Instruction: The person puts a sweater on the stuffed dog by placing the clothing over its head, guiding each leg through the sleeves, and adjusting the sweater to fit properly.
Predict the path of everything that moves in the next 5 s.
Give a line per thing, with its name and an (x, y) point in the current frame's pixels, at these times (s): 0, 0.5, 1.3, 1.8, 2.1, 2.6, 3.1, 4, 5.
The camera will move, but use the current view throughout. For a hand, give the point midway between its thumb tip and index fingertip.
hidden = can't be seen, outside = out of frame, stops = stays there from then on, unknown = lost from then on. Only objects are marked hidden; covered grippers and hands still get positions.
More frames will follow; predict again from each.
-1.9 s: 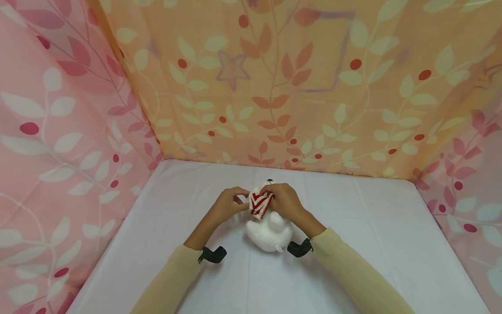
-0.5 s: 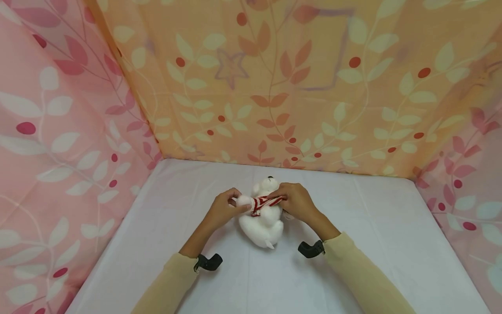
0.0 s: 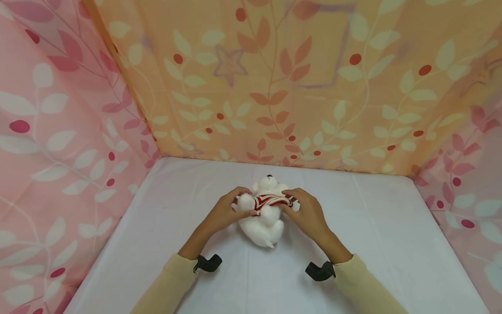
red and white striped sweater: (270, 201) (271, 204) (270, 203) (269, 202) (270, 202) (269, 203) (282, 203) (279, 206) (277, 210)
left hand: (252, 204) (254, 212) (267, 207) (274, 208) (275, 209) (275, 201) (279, 209) (275, 214) (265, 227)
right hand: (281, 200) (295, 199) (288, 201) (281, 200) (283, 203) (278, 211) (284, 199) (280, 207) (287, 206)

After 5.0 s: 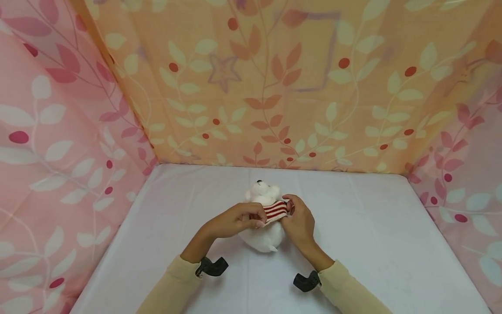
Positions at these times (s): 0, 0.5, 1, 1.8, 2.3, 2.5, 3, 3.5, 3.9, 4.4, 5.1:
red and white striped sweater: (274, 211) (276, 208) (269, 210) (269, 211) (272, 209) (272, 210) (272, 211) (270, 211) (271, 211) (270, 214) (259, 214)
left hand: (263, 228) (270, 212) (272, 204) (266, 211) (269, 214) (269, 214) (268, 213) (265, 213) (266, 213) (266, 215) (257, 201)

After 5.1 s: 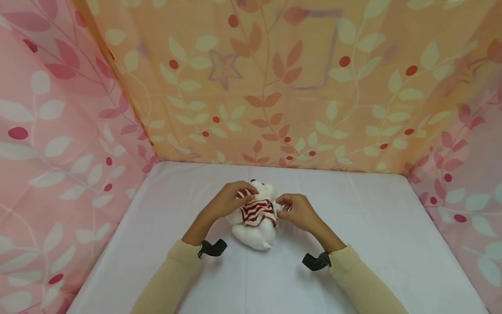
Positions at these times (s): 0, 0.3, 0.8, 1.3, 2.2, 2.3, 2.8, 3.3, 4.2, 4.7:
white stuffed dog: (257, 218) (257, 218) (257, 218) (263, 217) (266, 217) stops
red and white striped sweater: (258, 212) (258, 214) (258, 210) (265, 209) (269, 209) (270, 209) (270, 209) (267, 208) (268, 209) (269, 213)
left hand: (256, 199) (258, 202) (246, 197) (247, 202) (252, 209) (252, 209) (249, 209) (247, 222) (256, 228) (243, 227)
right hand: (275, 210) (274, 212) (277, 215) (286, 214) (281, 215) (283, 216) (286, 216) (287, 223) (283, 226) (293, 234)

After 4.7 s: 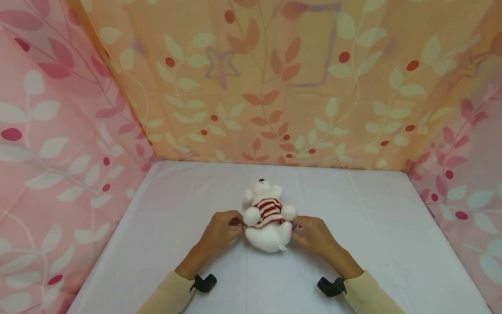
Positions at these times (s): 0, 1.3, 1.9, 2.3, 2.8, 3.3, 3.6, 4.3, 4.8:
left hand: (242, 227) (235, 230) (244, 219) (252, 207) (254, 206) (251, 198) (251, 200) (249, 223) (257, 229)
right hand: (293, 233) (289, 233) (291, 229) (283, 204) (279, 207) (285, 204) (284, 205) (292, 223) (291, 231)

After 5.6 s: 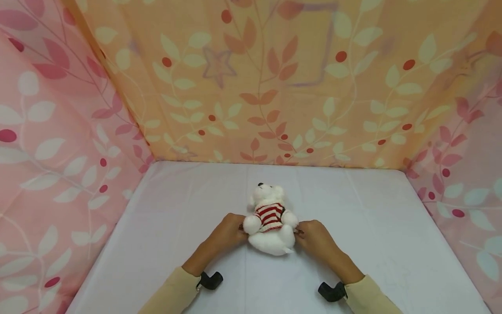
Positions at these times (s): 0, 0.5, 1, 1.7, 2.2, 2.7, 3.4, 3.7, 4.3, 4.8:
white stuffed dog: (270, 219) (277, 218) (276, 217) (275, 218) (276, 211) (276, 193) (275, 211) stops
red and white striped sweater: (270, 216) (278, 212) (276, 213) (275, 210) (276, 210) (275, 207) hidden hidden hidden (263, 197)
left hand: (248, 235) (259, 209) (261, 207) (258, 206) (265, 206) (265, 192) (257, 208) (258, 210) (260, 209) (251, 206)
right hand: (297, 238) (290, 201) (287, 204) (289, 204) (286, 207) (287, 196) (288, 212) (287, 210) (273, 208) (292, 199)

